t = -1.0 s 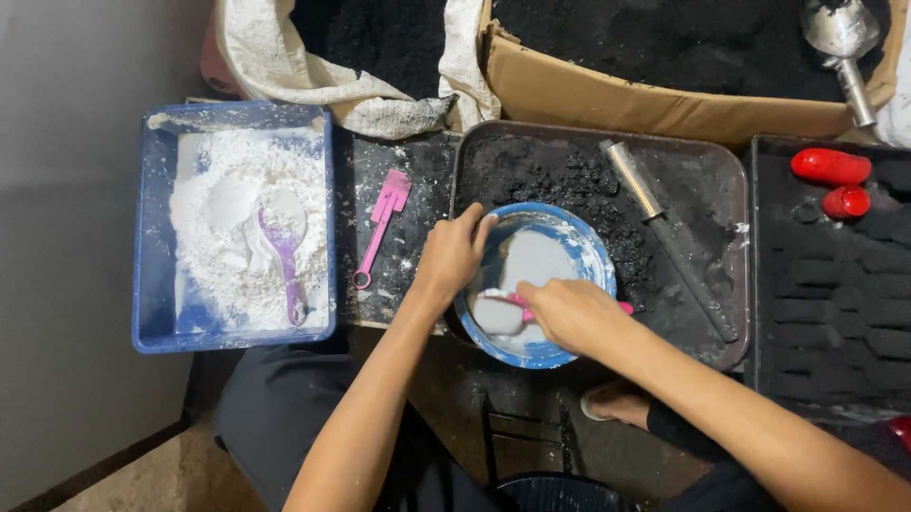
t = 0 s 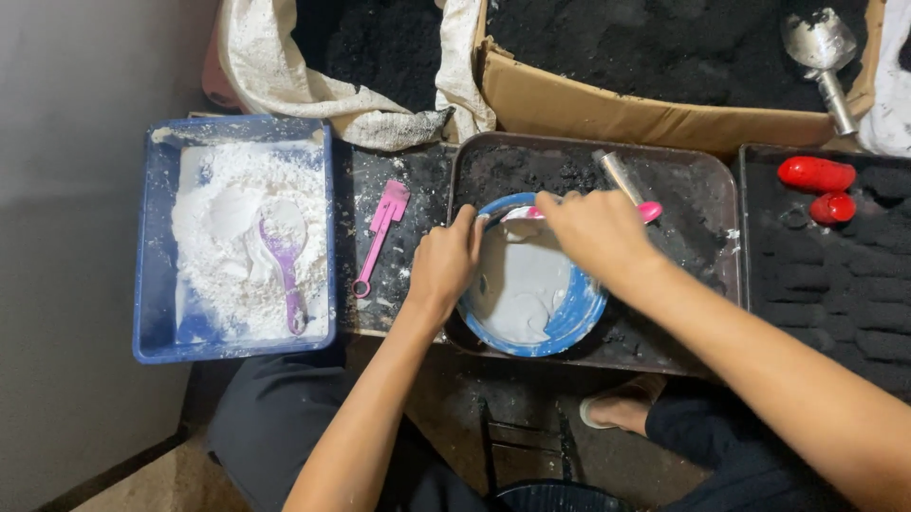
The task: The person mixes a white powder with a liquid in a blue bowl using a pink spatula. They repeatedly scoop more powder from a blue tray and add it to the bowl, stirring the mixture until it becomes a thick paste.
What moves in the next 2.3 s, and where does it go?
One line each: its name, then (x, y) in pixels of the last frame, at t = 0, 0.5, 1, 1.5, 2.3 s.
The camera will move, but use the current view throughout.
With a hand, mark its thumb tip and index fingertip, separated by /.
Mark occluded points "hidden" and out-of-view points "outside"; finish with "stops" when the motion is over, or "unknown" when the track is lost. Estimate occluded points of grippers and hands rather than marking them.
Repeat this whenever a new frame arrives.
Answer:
pink plastic spoon: (576, 213) (596, 255) (563, 296) (534, 310) (589, 274)
right hand: (565, 217)/(555, 210) (591, 260)/(578, 254) (572, 303)/(564, 309) (537, 318)/(539, 328) (578, 284)/(600, 297)

